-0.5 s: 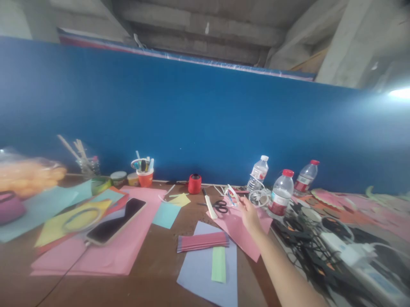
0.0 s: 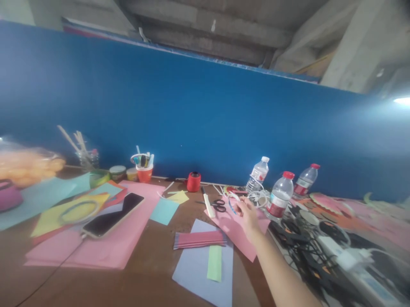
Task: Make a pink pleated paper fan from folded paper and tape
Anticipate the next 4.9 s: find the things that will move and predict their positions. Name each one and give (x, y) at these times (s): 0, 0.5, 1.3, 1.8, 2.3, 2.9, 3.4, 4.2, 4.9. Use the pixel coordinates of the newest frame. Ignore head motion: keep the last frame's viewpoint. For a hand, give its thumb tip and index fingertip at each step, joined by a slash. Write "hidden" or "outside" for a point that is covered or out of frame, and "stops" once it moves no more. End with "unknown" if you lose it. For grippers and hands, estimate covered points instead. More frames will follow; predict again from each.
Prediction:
pink pleated paper: (200, 240) (200, 240) (200, 239) (195, 233) (195, 226) (194, 232) (187, 243) (186, 238) (185, 215)
white tape roll: (234, 205) (210, 206) (218, 215) (224, 207) (234, 211) (207, 228) (210, 220) (234, 232) (234, 241)
right hand: (237, 202)/(238, 204) (226, 202)/(223, 207) (223, 205)/(225, 202) (228, 201)/(225, 200) (231, 198)/(231, 199) (202, 217)/(203, 221) (213, 202)/(213, 204) (232, 190)/(234, 192) (219, 204)/(222, 208)

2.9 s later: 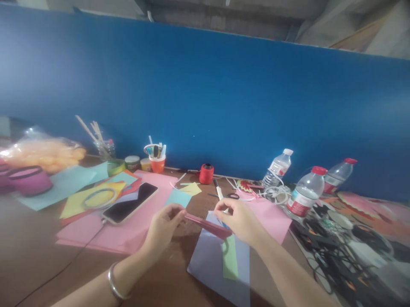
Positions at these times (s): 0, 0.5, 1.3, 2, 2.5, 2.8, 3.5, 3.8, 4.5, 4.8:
pink pleated paper: (208, 226) (201, 236) (200, 232) (198, 208) (195, 217) stops
white tape roll: (224, 224) (225, 215) (255, 232) (256, 243) (210, 244) stops
left hand: (185, 211)/(184, 214) (178, 204)/(181, 206) (179, 206)/(179, 205) (175, 203)/(176, 200) (186, 215)/(187, 213) (186, 216)/(188, 215) stops
right hand: (218, 212)/(218, 216) (229, 196)/(229, 199) (253, 186)/(255, 187) (238, 200)/(241, 204) (192, 213)/(196, 220) stops

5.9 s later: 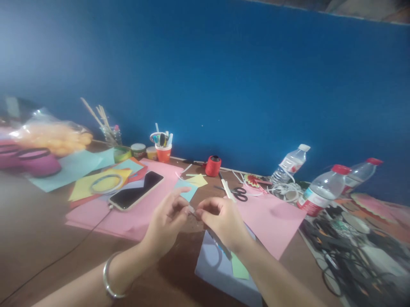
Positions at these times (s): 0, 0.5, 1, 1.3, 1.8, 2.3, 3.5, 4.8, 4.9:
white tape roll: (218, 240) (219, 241) (215, 237) (212, 237) (205, 238) stops
left hand: (186, 208)/(188, 191) (185, 205)/(186, 191) (187, 208)/(187, 192) (185, 204)/(184, 192) (176, 195)/(176, 186) (178, 194)/(175, 186) (190, 199)/(192, 206) (183, 192)/(184, 200) (183, 191)/(183, 200)
right hand: (198, 211)/(197, 215) (195, 211)/(206, 211) (197, 210)/(205, 216) (194, 212)/(206, 226) (197, 214)/(201, 220) (198, 213)/(201, 220) (198, 211)/(202, 219) (195, 217)/(200, 220) (195, 217)/(199, 217)

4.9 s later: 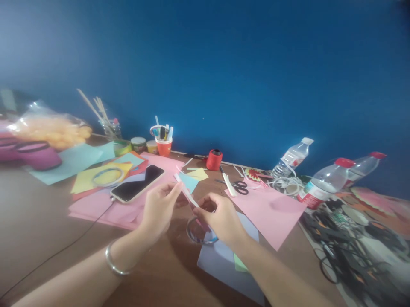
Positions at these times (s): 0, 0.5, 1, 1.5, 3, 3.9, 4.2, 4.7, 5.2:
pink pleated paper: (193, 203) (190, 199) (190, 199) (190, 198) (185, 189) (186, 188) (182, 189) stops
white tape roll: (204, 229) (204, 230) (204, 230) (204, 229) (212, 222) (211, 223) (210, 223) (209, 226) (210, 228)
left hand: (184, 184)/(184, 192) (182, 181)/(182, 188) (181, 181)/(182, 188) (181, 181)/(182, 188) (182, 182)/(179, 183) (184, 181)/(185, 181) (193, 192)/(194, 192) stops
right hand: (197, 209)/(200, 209) (201, 210)/(193, 210) (201, 211)/(195, 214) (202, 211)/(194, 211) (207, 200)/(207, 205) (205, 199)/(207, 204) (205, 199)/(205, 206) stops

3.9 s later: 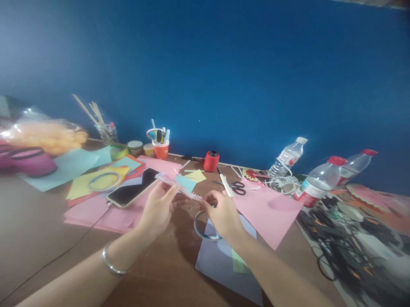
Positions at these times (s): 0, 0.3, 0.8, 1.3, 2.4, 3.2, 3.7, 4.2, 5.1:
white tape roll: (209, 225) (208, 225) (207, 228) (208, 230) (208, 234) (207, 236) (205, 238) (206, 233) (200, 231)
left hand: (181, 184)/(181, 184) (190, 194)/(192, 194) (189, 192)/(194, 192) (188, 193)/(193, 192) (192, 197)/(191, 194) (189, 197)/(188, 192) (189, 198)/(187, 193) (187, 196)/(185, 195) (192, 197)/(192, 194)

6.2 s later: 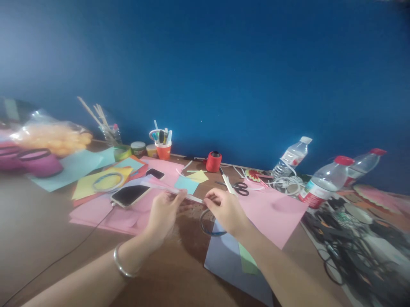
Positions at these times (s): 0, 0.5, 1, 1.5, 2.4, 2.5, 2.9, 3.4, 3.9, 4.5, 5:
pink pleated paper: (174, 191) (173, 191) (171, 189) (170, 193) (175, 185) (174, 183) (176, 181) (177, 179) (173, 182) (172, 179) (169, 181)
white tape roll: (214, 222) (211, 217) (208, 213) (208, 215) (207, 230) (205, 232) (202, 235) (202, 234) (201, 237) (204, 238) (205, 234)
left hand: (187, 192)/(188, 196) (187, 190)/(187, 194) (186, 190)/(188, 194) (186, 190)/(188, 194) (196, 201)/(195, 197) (199, 203)/(196, 196) (198, 201)/(195, 194) (198, 202)/(196, 196) (197, 203)/(198, 203) (198, 201)/(198, 207) (196, 200)/(196, 204)
right hand: (206, 200)/(206, 203) (207, 202)/(204, 202) (207, 204)/(205, 200) (206, 205)/(208, 208) (204, 201)/(209, 209) (202, 201)/(207, 210) (201, 202)/(202, 209) (205, 201)/(206, 208) (203, 203)/(205, 209) (200, 201)/(206, 214) (201, 204)/(207, 209)

